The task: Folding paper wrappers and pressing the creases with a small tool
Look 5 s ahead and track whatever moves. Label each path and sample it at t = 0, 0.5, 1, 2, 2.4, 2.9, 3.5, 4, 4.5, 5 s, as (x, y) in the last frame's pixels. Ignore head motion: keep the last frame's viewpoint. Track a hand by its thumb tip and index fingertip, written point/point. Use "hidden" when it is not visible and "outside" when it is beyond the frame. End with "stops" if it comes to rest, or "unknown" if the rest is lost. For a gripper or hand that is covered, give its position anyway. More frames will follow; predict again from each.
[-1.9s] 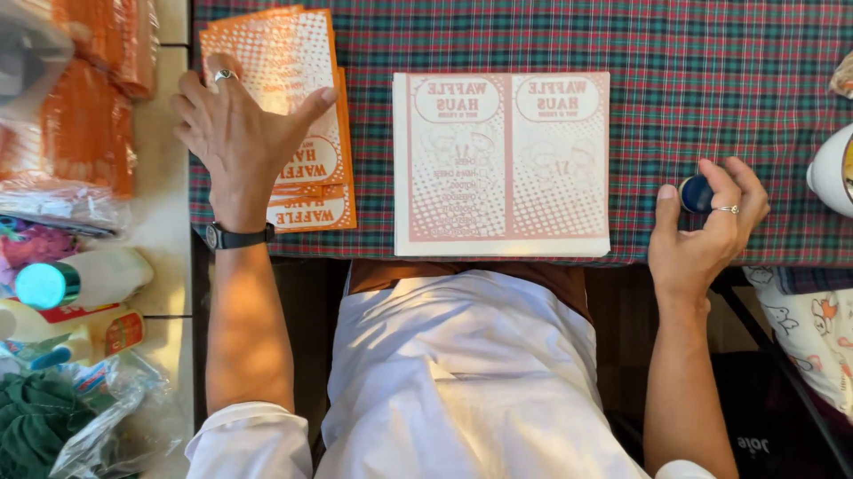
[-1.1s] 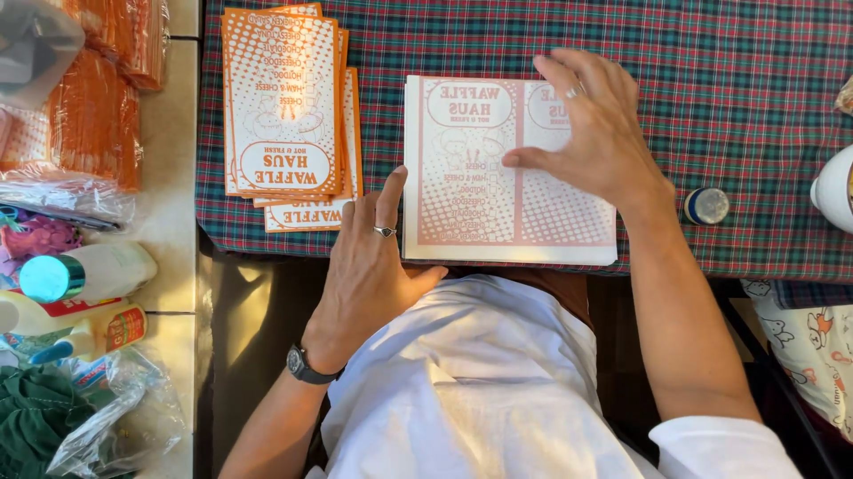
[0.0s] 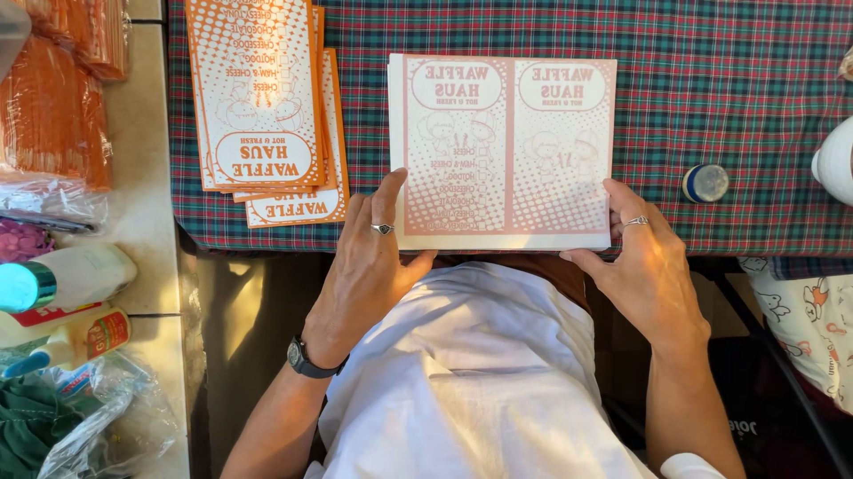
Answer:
left hand: (434, 239)/(399, 180) (431, 240)/(409, 186) (435, 256)/(405, 192) (429, 250)/(416, 228) (422, 249)/(418, 226) (426, 249)/(417, 225) (422, 248)/(415, 227) (419, 238)/(406, 238) (431, 242)/(413, 232) (419, 240)/(407, 232)
right hand: (573, 256)/(607, 185) (572, 249)/(609, 190) (576, 259)/(610, 194) (593, 241)/(605, 223) (588, 242)/(601, 232) (586, 241)/(605, 225) (586, 245)/(603, 229) (538, 243)/(556, 225) (504, 225)/(507, 233) (502, 229)/(506, 237)

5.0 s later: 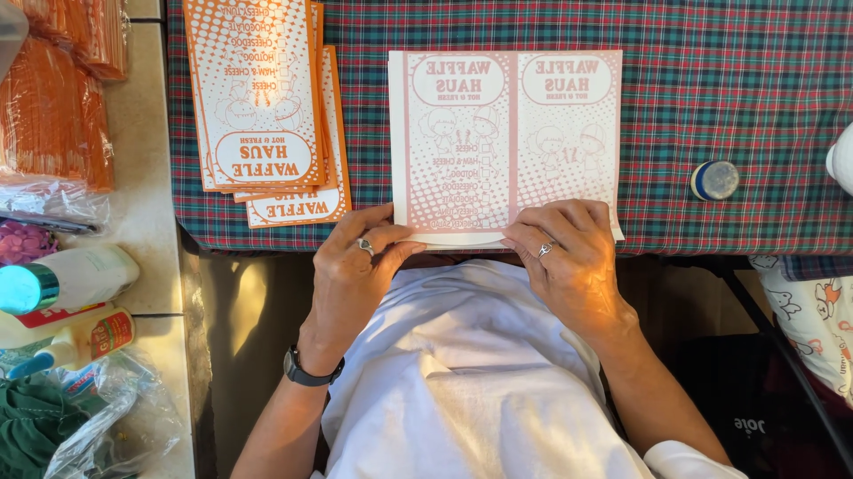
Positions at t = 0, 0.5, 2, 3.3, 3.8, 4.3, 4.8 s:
left hand: (420, 240)/(408, 232) (415, 218)/(401, 226) (406, 216)/(402, 224) (470, 282)/(511, 222) (463, 268)/(517, 220) (446, 261)/(521, 220) (441, 261)/(522, 220)
right hand: (504, 230)/(508, 238) (506, 218)/(510, 222) (512, 221)/(511, 219) (537, 220)/(542, 217) (559, 225)/(567, 221) (570, 224)/(578, 218) (599, 213)/(611, 201)

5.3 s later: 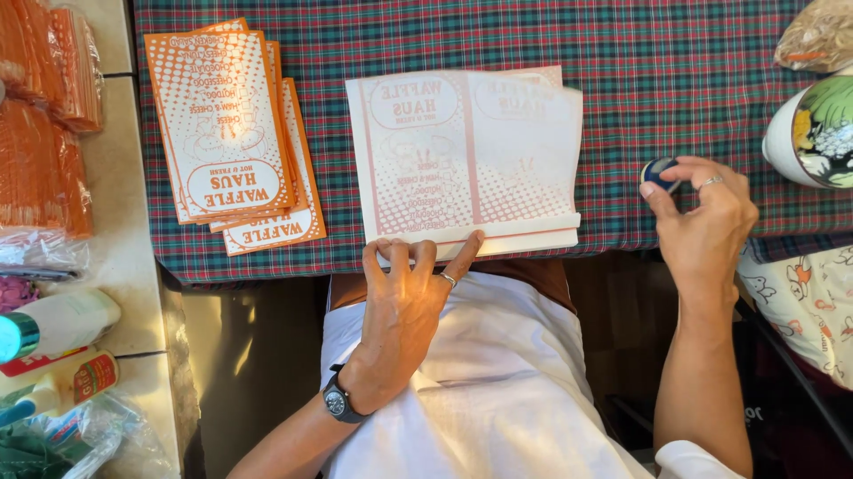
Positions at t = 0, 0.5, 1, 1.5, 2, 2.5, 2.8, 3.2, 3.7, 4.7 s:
small round blue jar: (660, 176) (580, 224) (564, 228) (489, 246) (443, 244) (420, 237) (434, 236) (358, 240) (324, 239) (333, 206)
left hand: (414, 267)/(483, 228) (416, 268)/(479, 225) (421, 273)/(476, 228) (413, 270)/(431, 243) (432, 267)/(429, 231) (443, 267)/(433, 234) (460, 259)/(446, 237) (376, 248)/(361, 237) (354, 239)/(340, 232) (384, 247)/(383, 251)
right hand: (645, 186)/(667, 178) (568, 238)/(574, 213) (555, 238)/(558, 219) (478, 258)/(475, 240) (435, 262)/(438, 217) (456, 266)/(465, 242) (463, 256)/(467, 246) stops

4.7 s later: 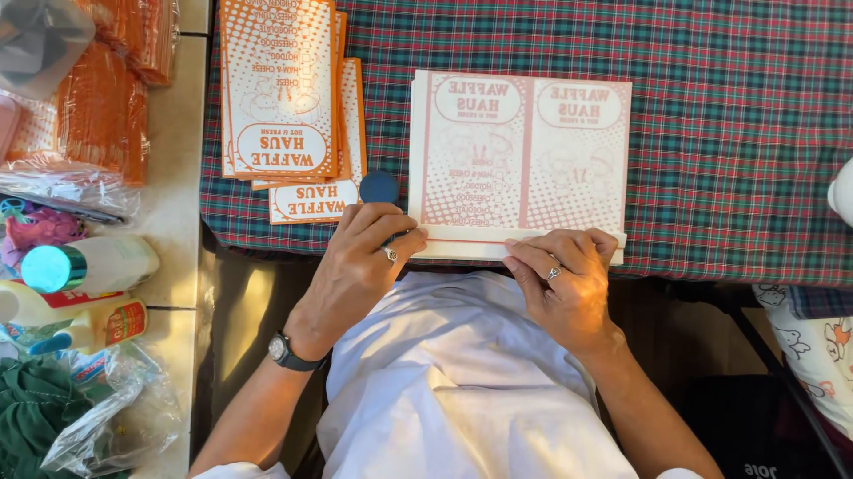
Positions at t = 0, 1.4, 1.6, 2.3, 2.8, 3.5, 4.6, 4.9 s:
white printed wrapper sheet: (524, 160) (510, 138) stops
left hand: (427, 236)/(425, 240) (504, 233)/(510, 228) (502, 237)/(516, 234) (567, 233)/(548, 228) (559, 234)/(538, 229) (558, 231)/(534, 235) (560, 231)/(546, 219) (560, 231)/(546, 220)
right hand: (508, 253)/(510, 249) (593, 222)/(582, 221) (591, 239)/(593, 240) (584, 239)/(588, 231) (592, 232)/(598, 232) (590, 235)/(597, 235) (621, 261)/(590, 263) (623, 255)/(596, 257)

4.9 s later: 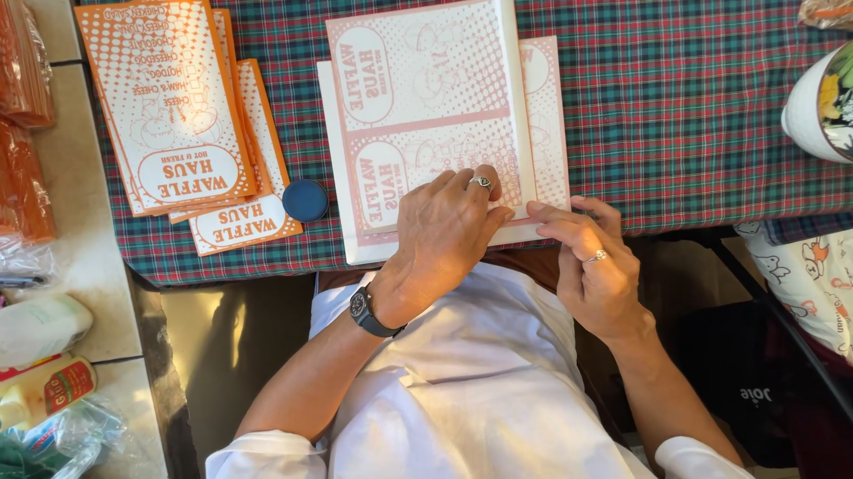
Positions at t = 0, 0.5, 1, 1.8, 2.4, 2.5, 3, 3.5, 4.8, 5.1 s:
small round blue jar: (304, 201) (304, 201) (304, 201) (304, 201) (304, 201) (304, 201) (304, 201) (303, 200) (478, 230) (335, 245)
left hand: (504, 211)/(487, 201) (456, 234)/(446, 215) (384, 228)/(370, 239) (388, 228)/(368, 240) (389, 244)/(385, 244) (393, 247)/(396, 238) (417, 256)/(411, 239) (318, 207)/(284, 171) (508, 242)/(496, 212) (371, 253)/(348, 225)
right hand: (566, 228)/(537, 236) (495, 274)/(492, 231) (479, 264)/(469, 229) (483, 251)/(463, 230) (488, 247)/(462, 226) (487, 248)/(463, 227) (477, 252)/(463, 232) (486, 249)/(463, 232) (545, 251)/(535, 199) (550, 250)/(528, 199)

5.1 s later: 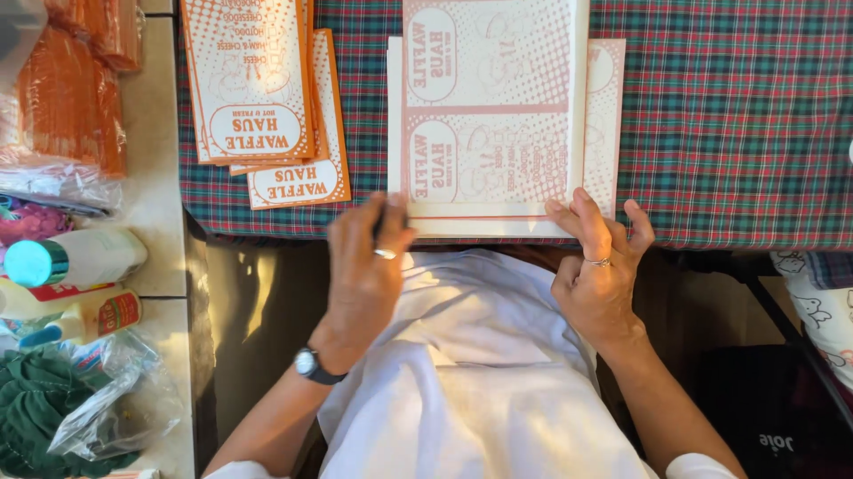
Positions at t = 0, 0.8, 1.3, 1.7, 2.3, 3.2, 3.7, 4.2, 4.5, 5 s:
white printed wrapper sheet: (490, 110) (493, 113) (492, 112) (490, 111) (492, 110) (473, 133) (468, 134) (441, 206) (435, 225) (441, 227)
small round blue jar: (382, 217) (463, 202) (372, 201) (525, 226) (625, 213) (585, 93) (685, 43) stops
left hand: (414, 229)/(399, 198) (486, 202)/(476, 170) (398, 208)/(376, 170) (534, 253)/(515, 204) (508, 239)/(498, 210) (532, 246)/(541, 240) (545, 235)/(545, 244) (514, 188)/(509, 186) (511, 185)/(502, 149) (484, 180)/(476, 165)
right hand: (592, 249)/(580, 193) (591, 250)/(577, 196) (571, 238)/(564, 197) (518, 252)/(523, 211) (594, 213)/(619, 202) (549, 108)/(577, 76) (636, 106)/(623, 131) (530, 212)/(531, 189) (526, 223)/(517, 208) (525, 246)/(528, 234)

